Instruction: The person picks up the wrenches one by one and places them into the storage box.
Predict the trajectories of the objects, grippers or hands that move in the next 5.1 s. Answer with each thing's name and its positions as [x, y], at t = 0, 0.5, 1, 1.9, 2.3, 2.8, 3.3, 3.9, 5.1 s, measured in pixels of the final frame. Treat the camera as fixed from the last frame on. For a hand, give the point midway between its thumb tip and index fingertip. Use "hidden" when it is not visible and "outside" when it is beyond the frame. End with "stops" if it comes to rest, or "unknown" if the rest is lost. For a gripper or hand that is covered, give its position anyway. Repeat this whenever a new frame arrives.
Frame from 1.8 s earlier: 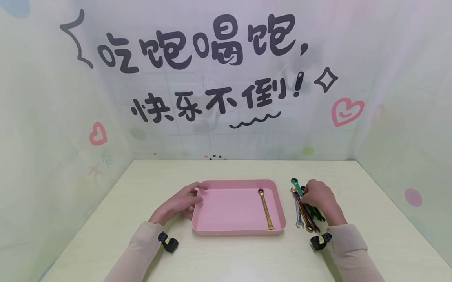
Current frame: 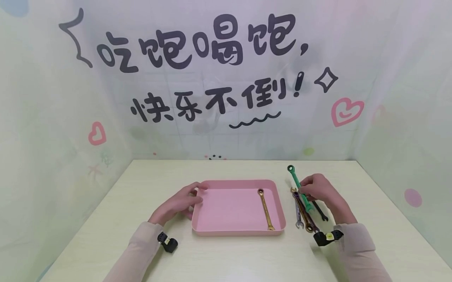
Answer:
green wrench: [300, 189] [295, 186] [291, 186] [284, 186] [280, 187] [276, 186] [272, 187] [267, 191] [258, 199]
right hand: [293, 189] [287, 186] [283, 185] [276, 182] [272, 184] [267, 183] [263, 183] [259, 187] [250, 195]

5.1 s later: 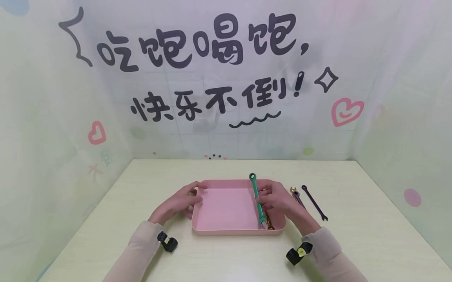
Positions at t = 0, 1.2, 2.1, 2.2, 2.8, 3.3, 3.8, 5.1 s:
green wrench: [258, 199] [257, 207] stops
right hand: [250, 195] [249, 201] [246, 205] [247, 206] [250, 198] [263, 187] [274, 185] [301, 195]

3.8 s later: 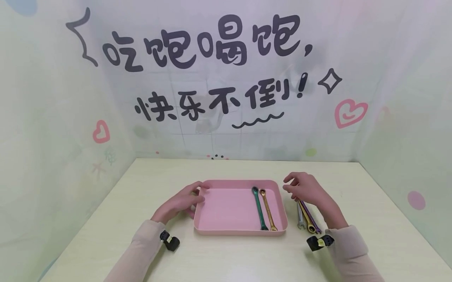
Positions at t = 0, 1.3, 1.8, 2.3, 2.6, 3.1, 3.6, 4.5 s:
small dark purple wrench: [317, 204] [317, 204] [317, 204] [316, 204] [316, 204] [318, 203] [316, 201] [309, 193]
right hand: [277, 185] [303, 196] [306, 199] [307, 200] [307, 199] [310, 199] [308, 196] [300, 189]

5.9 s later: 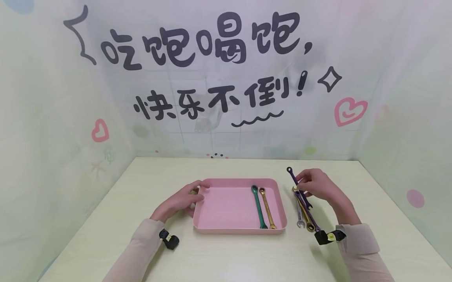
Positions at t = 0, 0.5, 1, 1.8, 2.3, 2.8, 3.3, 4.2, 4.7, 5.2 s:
small dark purple wrench: [299, 188] [297, 188] [294, 187] [288, 186] [286, 185] [283, 185] [281, 186] [279, 186] [277, 188] [272, 189]
right hand: [290, 184] [287, 184] [285, 183] [279, 182] [277, 180] [274, 180] [273, 181] [269, 182] [267, 182] [263, 184]

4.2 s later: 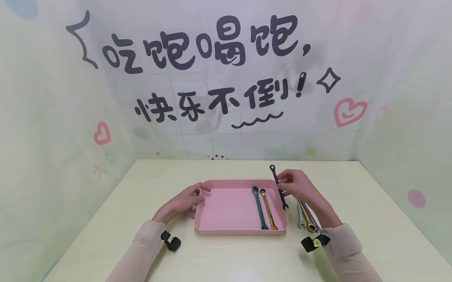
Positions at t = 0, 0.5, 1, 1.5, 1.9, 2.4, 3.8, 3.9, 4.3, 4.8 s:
small dark purple wrench: [279, 186] [277, 188] [273, 189] [269, 193] [266, 193] [261, 194] [250, 196] [251, 197] [251, 204] [251, 206]
right hand: [269, 182] [268, 183] [264, 185] [260, 187] [258, 188] [253, 189] [243, 191] [243, 193] [242, 199] [242, 199]

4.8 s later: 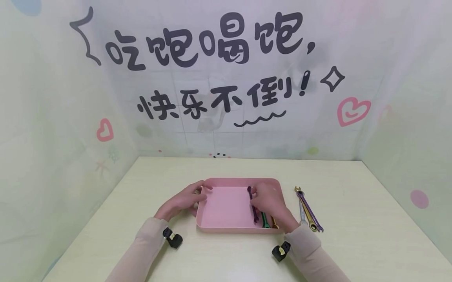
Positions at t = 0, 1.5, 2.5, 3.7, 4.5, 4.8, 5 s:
light purple wrench: [310, 211] [310, 211] [310, 211] [310, 211] [311, 203] [311, 201] [310, 198]
right hand: [244, 198] [255, 181] [284, 189] [300, 205] [301, 199] stops

